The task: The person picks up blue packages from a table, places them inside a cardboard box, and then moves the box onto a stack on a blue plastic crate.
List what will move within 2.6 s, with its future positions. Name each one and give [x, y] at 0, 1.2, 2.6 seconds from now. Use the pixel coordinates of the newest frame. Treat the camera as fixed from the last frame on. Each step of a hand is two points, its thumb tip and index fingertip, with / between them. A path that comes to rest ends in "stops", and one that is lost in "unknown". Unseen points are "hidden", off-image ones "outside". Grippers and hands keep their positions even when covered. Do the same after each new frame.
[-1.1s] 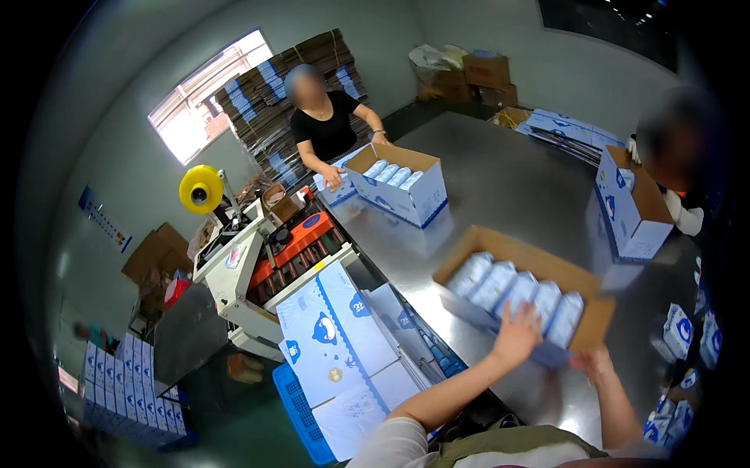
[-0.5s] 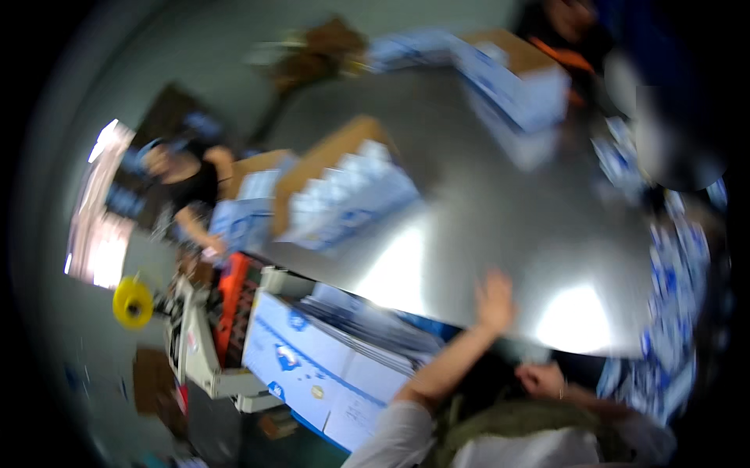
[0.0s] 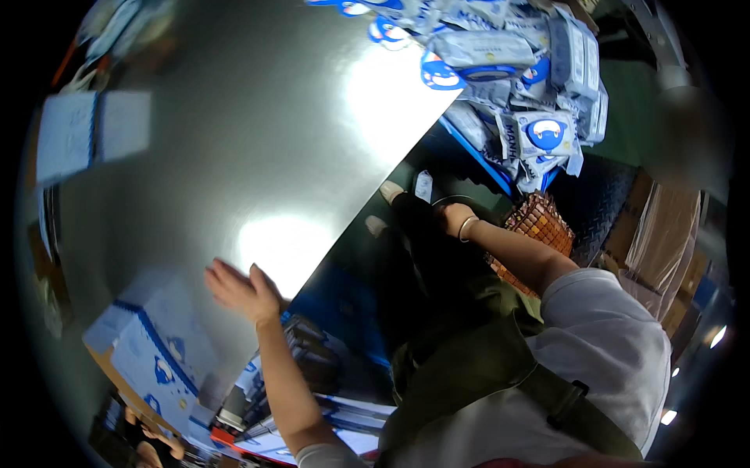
left hand: [254, 266]/[216, 261] [251, 309]/[216, 305] [307, 389]/[279, 402]
right hand: [440, 221]/[438, 218] [418, 191]/[418, 192] outside

